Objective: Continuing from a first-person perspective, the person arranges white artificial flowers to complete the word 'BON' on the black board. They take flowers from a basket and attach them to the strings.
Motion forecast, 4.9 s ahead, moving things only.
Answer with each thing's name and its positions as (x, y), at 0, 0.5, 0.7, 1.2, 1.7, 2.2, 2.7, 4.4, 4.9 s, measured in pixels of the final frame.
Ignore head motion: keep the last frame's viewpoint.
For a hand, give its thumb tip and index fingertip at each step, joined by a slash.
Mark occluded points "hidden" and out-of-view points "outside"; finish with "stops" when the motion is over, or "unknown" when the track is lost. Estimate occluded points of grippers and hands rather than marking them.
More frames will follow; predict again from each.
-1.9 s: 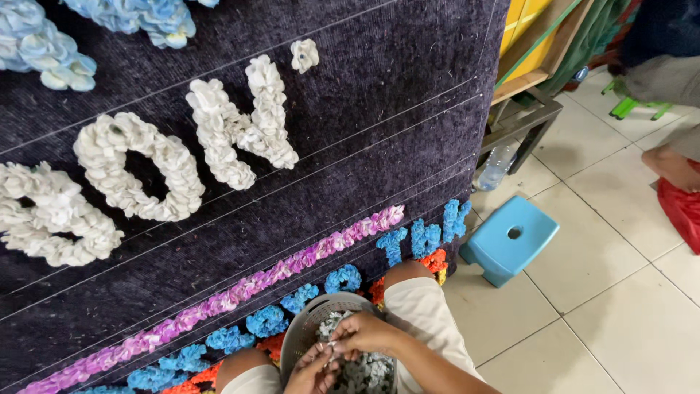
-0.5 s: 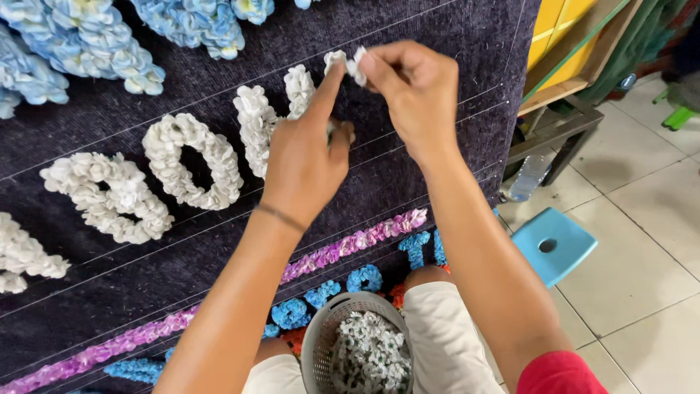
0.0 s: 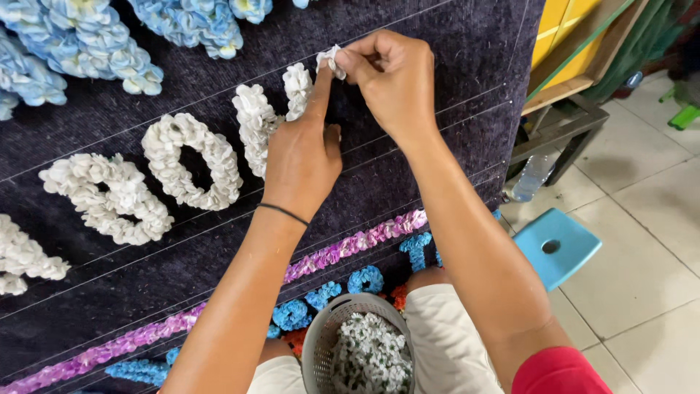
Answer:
white artificial flower: hidden (355, 89) (355, 61) (349, 57) stops
white artificial flower: hidden hidden (312, 137) (329, 127) (363, 53) stops
white artificial flower: hidden hidden hidden hidden hidden (345, 109) (368, 54) stops
left hand: (333, 135)/(325, 70) (336, 128)/(327, 85) (343, 136)/(344, 122) (323, 99)/(349, 104) (350, 128)/(349, 104) (343, 115)/(343, 87) (351, 134)/(358, 66) (406, 344)/(397, 353) (396, 327)/(399, 329)
right hand: (340, 59)/(342, 67) (361, 85)/(361, 87) (360, 55)/(361, 62) (339, 134)/(335, 104) (362, 52)/(365, 57) (352, 112)/(354, 106) (372, 47)/(375, 56) (384, 318)/(377, 303) (392, 317)/(403, 329)

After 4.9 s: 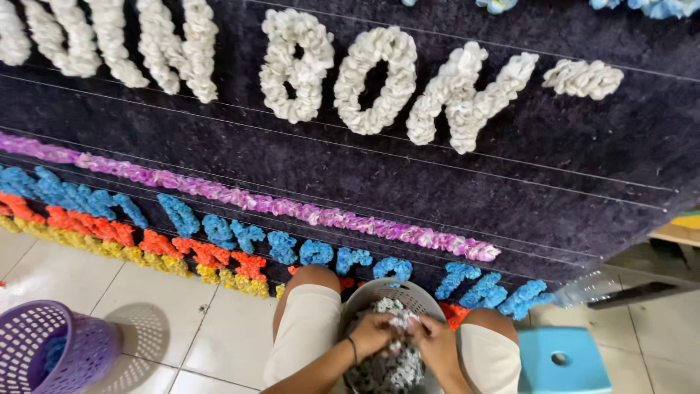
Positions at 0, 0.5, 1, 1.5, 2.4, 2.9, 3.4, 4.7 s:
white artificial flower: hidden (432, 311) (509, 240) (646, 102) (641, 96) hidden hidden hidden
white artificial flower: hidden hidden (414, 295) (532, 211) (602, 146) (551, 168) (554, 161) (554, 161)
white artificial flower: hidden hidden hidden hidden (520, 171) (499, 203) (508, 191) (516, 207)
white artificial flower: hidden hidden hidden hidden hidden hidden (470, 201) (485, 208)
left hand: (407, 334)/(408, 337) (397, 321)/(396, 326) (408, 304)/(418, 297) (500, 215)/(504, 204) (526, 178)/(526, 179) (504, 209)/(506, 207) (513, 204)/(509, 162) (500, 219)/(500, 205)
right hand: (408, 324)/(410, 340) (428, 315)/(425, 308) (506, 250)/(506, 239) (647, 101)/(645, 99) (580, 147)/(578, 149) (537, 164)/(534, 171) (516, 186)/(529, 190) (526, 203)/(519, 208)

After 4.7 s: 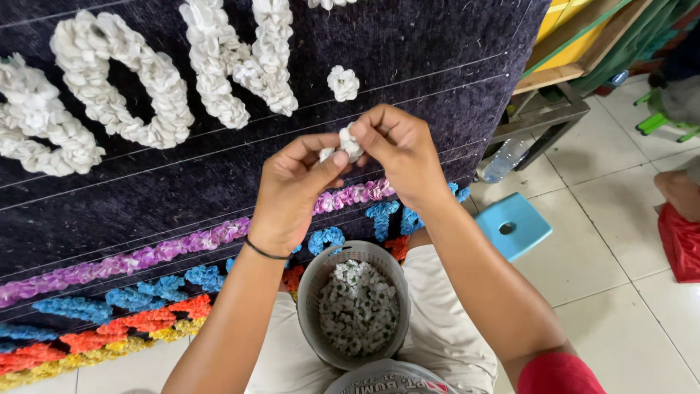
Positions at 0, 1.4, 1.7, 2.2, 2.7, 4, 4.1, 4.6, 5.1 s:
white artificial flower: (350, 142) (335, 66) stops
white artificial flower: (328, 155) (325, 116) (346, 86) (334, 55) (340, 54) stops
white artificial flower: hidden hidden (315, 129) (332, 90) (351, 47) (347, 42) stops
white artificial flower: hidden hidden hidden hidden hidden hidden hidden (359, 289) (347, 275)
left hand: (344, 161)/(341, 145) (324, 121)/(320, 124) (319, 104)/(325, 106) (327, 116)/(326, 115) (356, 130)/(337, 68) (364, 340)/(366, 332) (363, 320)/(369, 320) (347, 300)/(350, 291) (352, 288)/(353, 284)
right hand: (354, 135)/(352, 142) (334, 61)/(356, 79) (344, 81)/(346, 85) (334, 53)/(353, 67) (356, 51)/(358, 54) (361, 229)/(355, 231) (367, 276)/(362, 281) (357, 290)/(358, 287) (357, 282)/(353, 279)

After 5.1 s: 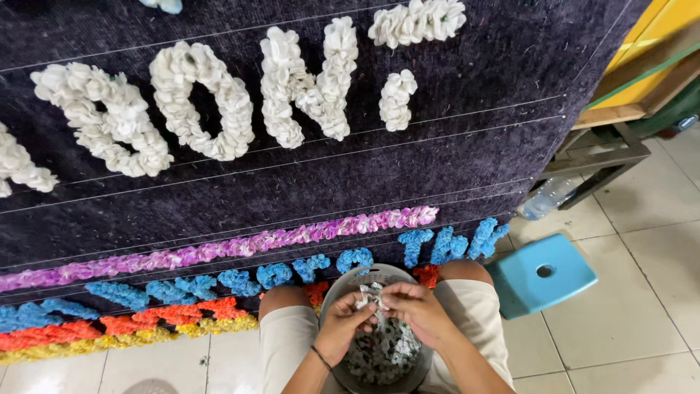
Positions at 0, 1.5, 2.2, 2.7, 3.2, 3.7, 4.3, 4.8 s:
white artificial flower: (374, 295) (381, 144) (379, 140) (407, 67) stops
white artificial flower: hidden (354, 159) (353, 145) (364, 128) (371, 132) (371, 122) (370, 122) (386, 110)
left hand: (378, 309)/(379, 305) (360, 165)/(371, 157) (396, 152)/(393, 133) (372, 114)/(380, 128) (389, 114)/(401, 124) (383, 104)/(391, 95) (391, 115)/(397, 107) (402, 154)/(380, 80)
right hand: (383, 305)/(380, 300) (397, 162)/(386, 135) (400, 136)/(400, 123) (415, 69)/(415, 74) (423, 86)/(422, 90) (407, 80)/(429, 72) (406, 40)/(423, 43) (410, 112)/(412, 109)

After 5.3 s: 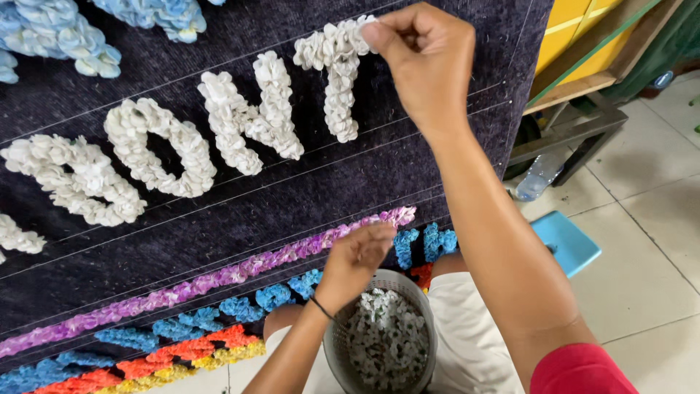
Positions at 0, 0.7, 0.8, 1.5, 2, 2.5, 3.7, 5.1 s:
white artificial flower: (367, 28) (377, 28) (376, 31) (375, 33) (367, 30) (384, 49) (363, 34) (362, 27)
left hand: (389, 251)/(395, 234) (411, 383)/(400, 378) (409, 381)/(397, 378) (393, 372)/(386, 370) (399, 382)/(399, 377) (396, 383)/(386, 381) (395, 374)/(390, 378) (377, 304)/(378, 297)
right hand: (369, 28)/(378, 36) (368, 36)/(376, 70) (362, 43)/(378, 71) (367, 268)/(367, 269) (369, 38)/(373, 36) (384, 44)/(387, 46) (362, 29)/(373, 46) (395, 259)/(391, 257)

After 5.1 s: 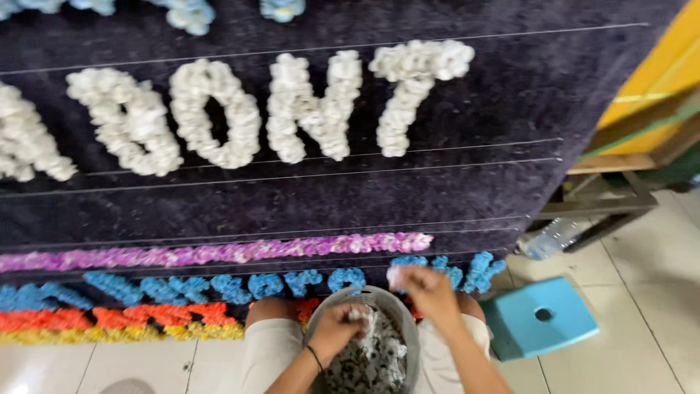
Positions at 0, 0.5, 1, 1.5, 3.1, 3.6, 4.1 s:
white artificial flower: (396, 277) (478, 111) (471, 104) stops
white artificial flower: (361, 316) (422, 191) (449, 142) (469, 98) (479, 93) stops
white artificial flower: hidden (401, 192) (418, 148) (429, 144) (488, 80) stops
left hand: (370, 324)/(373, 317) (422, 202)/(421, 182) (449, 153)/(436, 115) (436, 150)/(448, 120) (378, 391)/(378, 356) unknown
right hand: (401, 284)/(397, 282) (483, 112)/(486, 111) (459, 132)/(467, 133) (471, 93)/(472, 101) (392, 309)/(391, 296) (400, 323)/(404, 318) (411, 329)/(411, 327)

